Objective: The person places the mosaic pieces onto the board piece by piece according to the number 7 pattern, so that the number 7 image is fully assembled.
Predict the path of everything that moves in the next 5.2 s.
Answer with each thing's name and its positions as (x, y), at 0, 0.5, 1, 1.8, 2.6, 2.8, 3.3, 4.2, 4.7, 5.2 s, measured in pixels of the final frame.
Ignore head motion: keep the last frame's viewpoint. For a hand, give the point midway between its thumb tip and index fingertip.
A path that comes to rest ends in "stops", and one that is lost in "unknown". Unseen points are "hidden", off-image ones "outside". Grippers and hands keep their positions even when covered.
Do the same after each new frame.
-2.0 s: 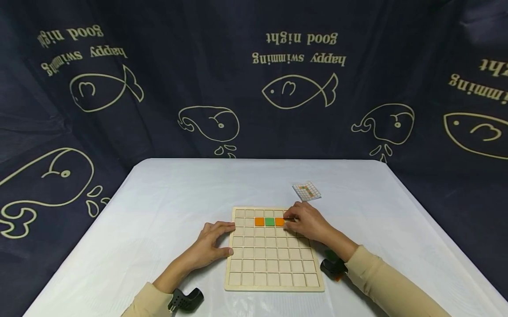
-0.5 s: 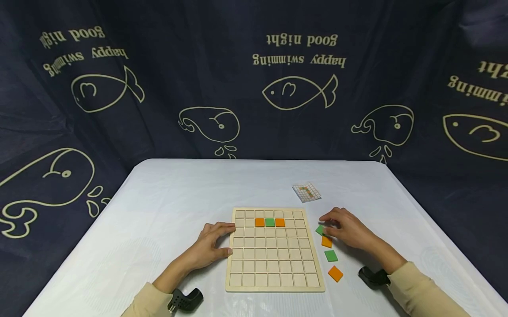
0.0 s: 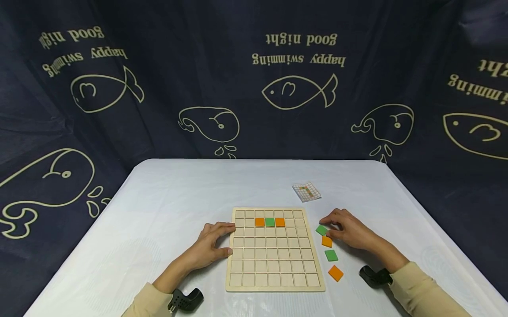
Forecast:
green square tile: (321, 230) (321, 230) (322, 231) (323, 229) (315, 222) (310, 223) (298, 223) (283, 225) (280, 228) (281, 230)
right hand: (325, 230) (323, 230) (325, 232) (326, 231) (318, 226) (313, 226) (300, 225) (285, 228) (283, 231) (284, 233)

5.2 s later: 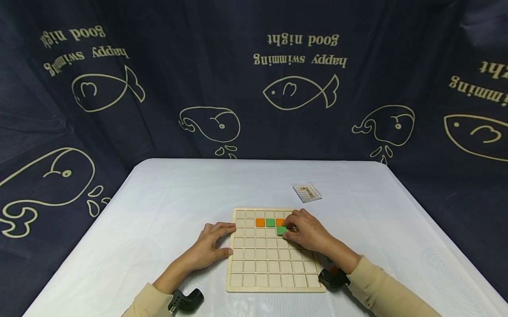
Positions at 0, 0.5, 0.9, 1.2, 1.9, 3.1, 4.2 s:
right hand: (284, 233) (284, 234) (284, 235) (284, 234) (303, 227) (326, 242) (331, 245)

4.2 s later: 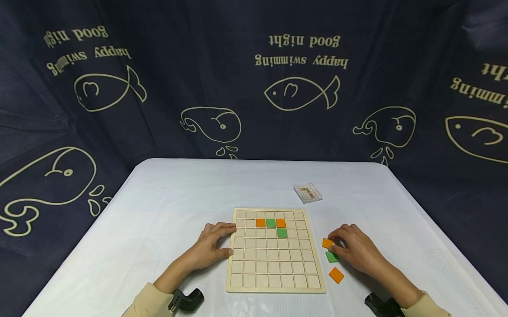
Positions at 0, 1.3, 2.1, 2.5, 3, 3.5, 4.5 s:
orange square tile: (328, 243) (327, 240) (324, 238) (316, 236) (303, 237) (292, 240) (284, 242)
right hand: (332, 246) (331, 244) (329, 241) (321, 239) (307, 240) (296, 242) (287, 244)

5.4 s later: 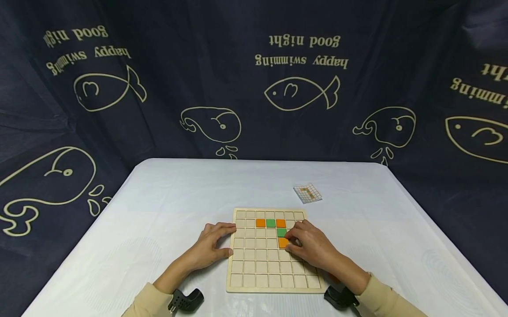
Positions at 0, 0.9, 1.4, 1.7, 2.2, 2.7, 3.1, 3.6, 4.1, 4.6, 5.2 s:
green square tile: (332, 255) (332, 255) (332, 255) (332, 255) (332, 255) (332, 255) (332, 255) (332, 255) (333, 256) (332, 254) (319, 248)
right hand: (287, 245) (287, 244) (298, 240) (307, 241) (320, 246) (329, 251) (334, 255) (336, 257) (336, 258) (335, 257) (323, 252)

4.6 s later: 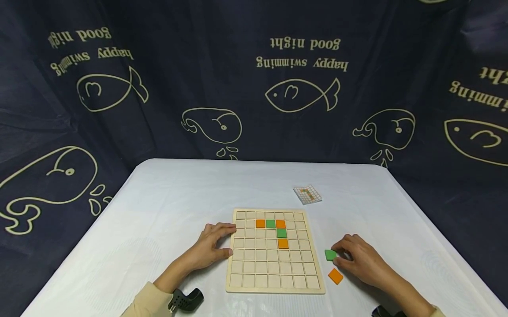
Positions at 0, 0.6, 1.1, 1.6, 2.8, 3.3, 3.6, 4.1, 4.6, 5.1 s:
green square tile: (331, 254) (319, 248) (302, 247) (293, 251) (284, 254) stops
right hand: (335, 258) (322, 253) (306, 251) (296, 254) (288, 256) (288, 257) (288, 257) (289, 255) (304, 253) (326, 261)

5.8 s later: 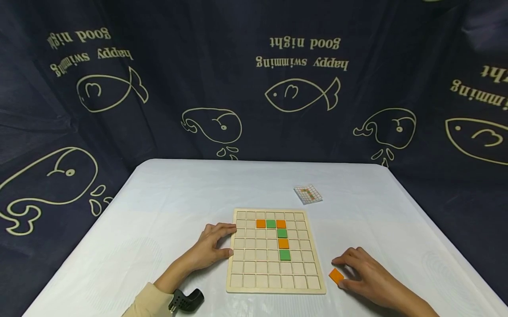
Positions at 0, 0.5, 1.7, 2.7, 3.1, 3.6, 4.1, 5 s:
orange square tile: (337, 276) (337, 276) (335, 275) (313, 258) (300, 253) (290, 260) (287, 265) (286, 267)
right hand: (337, 276) (336, 278) (338, 277) (316, 260) (304, 257) (294, 262) (290, 268) (289, 271)

